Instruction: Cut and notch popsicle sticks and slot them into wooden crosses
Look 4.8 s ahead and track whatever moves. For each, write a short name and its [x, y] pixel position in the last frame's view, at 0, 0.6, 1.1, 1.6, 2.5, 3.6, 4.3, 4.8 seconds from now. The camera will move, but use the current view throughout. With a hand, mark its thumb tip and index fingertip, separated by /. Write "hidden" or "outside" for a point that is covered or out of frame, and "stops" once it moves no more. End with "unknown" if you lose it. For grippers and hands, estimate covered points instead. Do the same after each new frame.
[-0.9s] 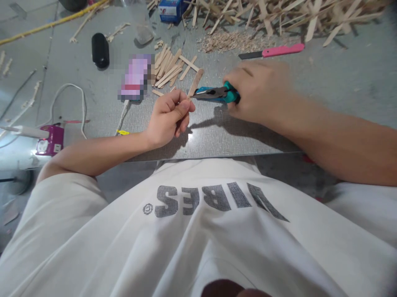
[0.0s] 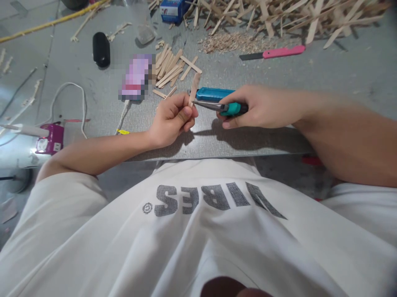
teal-handled needle-nose pliers: [225, 108] [229, 90] [225, 98] [225, 94] [224, 99] [224, 99] [222, 101] [219, 102]
wooden popsicle stick: [194, 93] [192, 88] [193, 87] [190, 84] [194, 88] [196, 88] [194, 86] [193, 86]
blue utility knife: [215, 94] [214, 99] [223, 89] stops
left hand: [196, 104]/[190, 117] [193, 96]/[189, 111] [195, 94]/[193, 108] [191, 91]/[192, 107] [193, 98]/[195, 107] [198, 99]/[196, 108] [194, 96]/[194, 107] [192, 96]/[194, 104]
right hand: [214, 129]/[227, 122] [226, 105]/[235, 101] [223, 108]/[220, 105] [225, 105]/[225, 101] [223, 107]/[224, 105] [224, 108]/[225, 107] [218, 110]/[223, 109] [215, 113]/[220, 111]

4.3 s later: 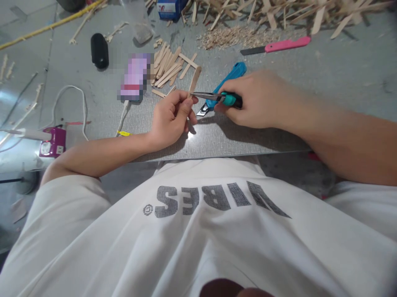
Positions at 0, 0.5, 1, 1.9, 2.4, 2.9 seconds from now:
teal-handled needle-nose pliers: [223, 98] [220, 100] [222, 98] [222, 99] [229, 104] [224, 98]
right hand: [219, 108]/[224, 107] [216, 111]/[221, 109] [219, 106]/[222, 106] [221, 113]/[227, 111] [220, 124]/[233, 123] [225, 111]/[232, 108]

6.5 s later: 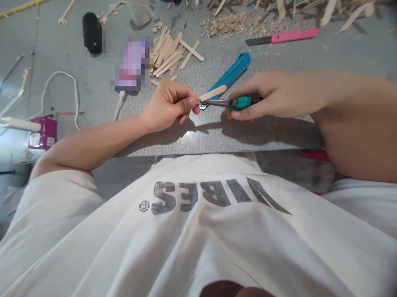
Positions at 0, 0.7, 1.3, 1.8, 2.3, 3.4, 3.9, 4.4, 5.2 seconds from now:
teal-handled needle-nose pliers: hidden [238, 103] [233, 94] [236, 78] [233, 83] [238, 98] [234, 103] [237, 95] [236, 86]
wooden popsicle stick: [208, 96] [206, 96] [203, 83] [200, 78] [205, 83] [209, 103] [206, 108] [210, 105] [211, 92]
left hand: [207, 96]/[192, 113] [206, 93]/[189, 113] [198, 83]/[191, 109] [191, 77]/[192, 99] [194, 80]/[196, 98] [199, 91]/[197, 109] [201, 95]/[192, 116] [200, 91]/[192, 115] [196, 91]/[193, 108]

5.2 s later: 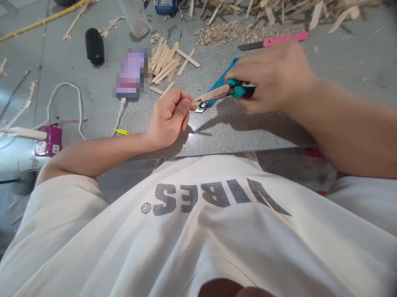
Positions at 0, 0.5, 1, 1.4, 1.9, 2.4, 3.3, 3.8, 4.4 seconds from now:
teal-handled needle-nose pliers: [232, 90] [237, 87] [233, 87] [229, 88] [227, 92] [224, 91] [218, 90] [222, 85] [219, 91]
wooden popsicle stick: [207, 97] [208, 97] [206, 102] [200, 92] [195, 96] [196, 91] [184, 75] [187, 75] [187, 85]
left hand: [193, 97]/[191, 113] [192, 100]/[193, 118] [196, 115]/[193, 126] [193, 95]/[192, 112] [199, 103]/[188, 119] [194, 108]/[183, 121] [178, 95]/[177, 102] [188, 95]/[179, 104] [189, 106]/[180, 110]
right hand: [236, 97]/[231, 91] [239, 92]/[231, 78] unknown

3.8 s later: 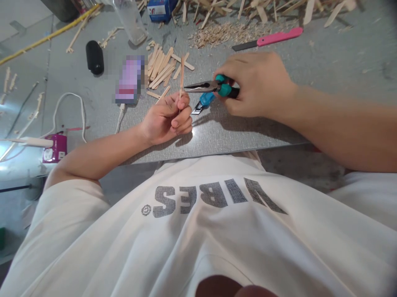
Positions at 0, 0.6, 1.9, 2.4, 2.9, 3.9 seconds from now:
teal-handled needle-nose pliers: [217, 86] [215, 92] [237, 100] [243, 85] [250, 69] [220, 83]
wooden popsicle stick: [182, 78] [182, 88] [207, 106] [209, 103] [175, 50] [190, 92]
left hand: [184, 97]/[176, 107] [185, 109]/[177, 113] [192, 106]/[189, 123] [194, 104]/[189, 120] [159, 68]/[165, 86] [183, 93]/[182, 92]
right hand: [215, 98]/[209, 87] [218, 102]/[216, 92] [231, 115]/[247, 112] unknown

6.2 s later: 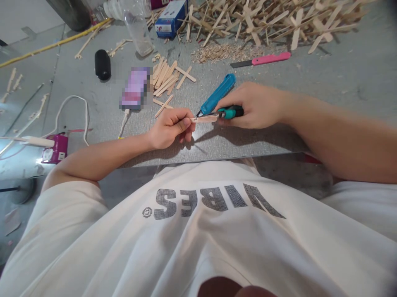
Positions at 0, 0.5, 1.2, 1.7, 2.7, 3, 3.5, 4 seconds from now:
teal-handled needle-nose pliers: [221, 101] [225, 98] [221, 98] [224, 81] [200, 95] stops
wooden popsicle stick: [201, 120] [201, 100] [196, 101] [185, 79] [207, 95] [217, 87] [224, 83] [216, 103]
popsicle stick cross: [164, 105] [164, 105] [164, 105] [178, 112] [205, 126] [209, 126] [184, 95] [184, 95]
left hand: [198, 119]/[189, 132] [196, 109]/[192, 123] [199, 109]/[194, 123] [177, 109]/[167, 110] [200, 134]/[198, 123] [206, 139]/[214, 124] [188, 101]/[181, 97] [191, 96]/[181, 98]

